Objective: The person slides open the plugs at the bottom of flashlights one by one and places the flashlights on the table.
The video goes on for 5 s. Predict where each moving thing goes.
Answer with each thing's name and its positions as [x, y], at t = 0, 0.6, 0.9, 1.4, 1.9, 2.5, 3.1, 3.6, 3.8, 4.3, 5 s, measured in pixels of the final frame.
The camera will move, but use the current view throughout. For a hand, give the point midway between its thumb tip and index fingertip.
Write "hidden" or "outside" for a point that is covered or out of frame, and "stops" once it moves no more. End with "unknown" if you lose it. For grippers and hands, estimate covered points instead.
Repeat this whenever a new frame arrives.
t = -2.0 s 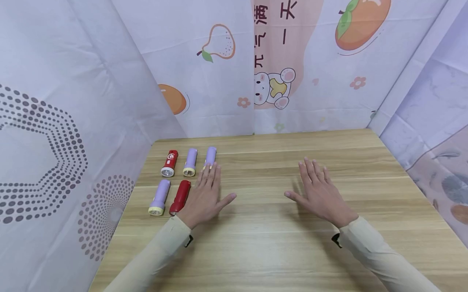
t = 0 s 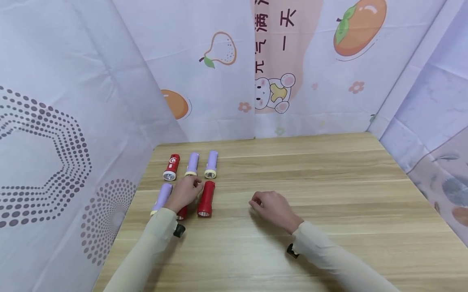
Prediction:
red flashlight: [207, 200] [207, 200] [207, 200] [207, 200] [207, 198] [207, 200] [205, 198] [207, 197] [208, 197] [210, 197] [216, 196]
left hand: [200, 184] [201, 183] [202, 182] [204, 182] [206, 183] [208, 186] [204, 183] [205, 182] [206, 182] [207, 182] [212, 182]
right hand: [249, 206] [223, 212] [217, 213] [207, 217] [204, 215] [204, 215] [204, 210] [205, 209] [206, 209] [208, 210] [215, 209]

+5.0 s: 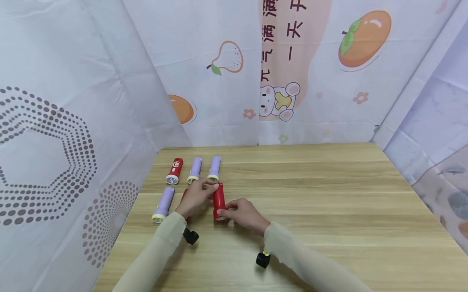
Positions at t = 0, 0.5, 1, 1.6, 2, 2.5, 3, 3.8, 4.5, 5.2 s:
red flashlight: [219, 201] [223, 201] [227, 202] [234, 203] [239, 204] [245, 204] [252, 204] [261, 204] [265, 204] [268, 204]
left hand: [215, 187] [218, 187] [221, 188] [228, 188] [232, 187] [239, 188] [246, 188] [255, 189] [258, 189] [262, 188]
right hand: [217, 215] [221, 214] [226, 216] [234, 216] [239, 216] [246, 217] [254, 217] [264, 216] [268, 216] [269, 217]

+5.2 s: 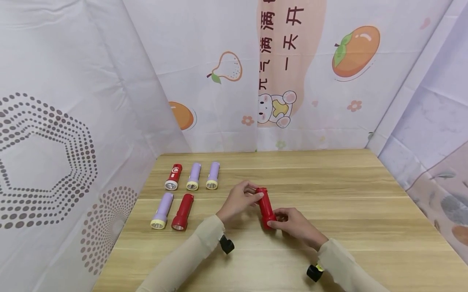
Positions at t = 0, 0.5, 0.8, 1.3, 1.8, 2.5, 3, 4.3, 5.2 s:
red flashlight: [265, 208] [268, 209] [269, 211] [271, 216] stops
left hand: [260, 193] [264, 195] [267, 197] [272, 208] [274, 214] [273, 209] stops

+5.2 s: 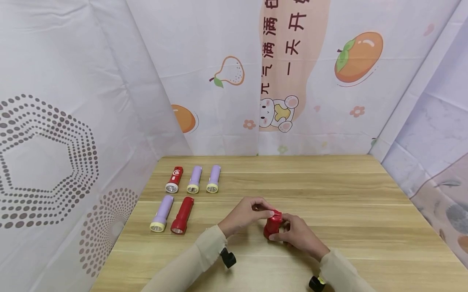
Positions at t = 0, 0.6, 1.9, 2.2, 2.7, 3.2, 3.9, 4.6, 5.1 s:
left hand: [273, 215] [274, 215] [276, 217] [275, 217] [276, 217] [276, 218] [275, 220] [272, 209] [269, 203]

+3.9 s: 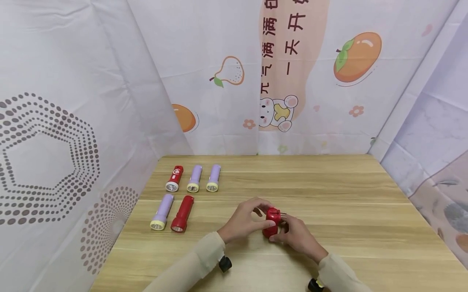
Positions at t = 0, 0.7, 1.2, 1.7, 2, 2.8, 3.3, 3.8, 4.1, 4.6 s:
red flashlight: [271, 223] [270, 218] [270, 216] [270, 213] [271, 212] [279, 207] [285, 204] [291, 203] [294, 201] [299, 199]
left hand: [274, 218] [271, 207] [269, 201] [267, 197] [268, 195] [277, 190] [284, 187] [290, 186] [294, 184] [300, 183]
right hand: [269, 232] [268, 231] [269, 229] [270, 228] [271, 226] [280, 221] [287, 218] [293, 216] [295, 214] [300, 212]

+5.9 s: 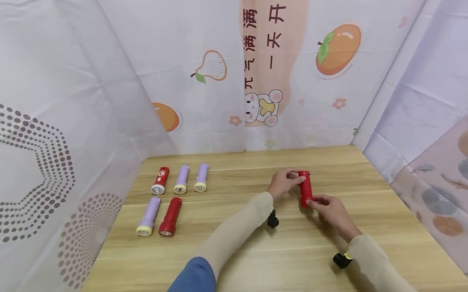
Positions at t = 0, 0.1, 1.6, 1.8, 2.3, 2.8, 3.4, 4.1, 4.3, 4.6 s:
red flashlight: [306, 189] [308, 189] [318, 189] stops
left hand: [304, 176] [307, 177] [316, 180] [316, 179] [318, 177] [317, 178] [317, 179] [312, 186] [308, 189] [300, 186]
right hand: [309, 201] [311, 201] [323, 199] [323, 198] [323, 196] [325, 195] [328, 194] [329, 190] stops

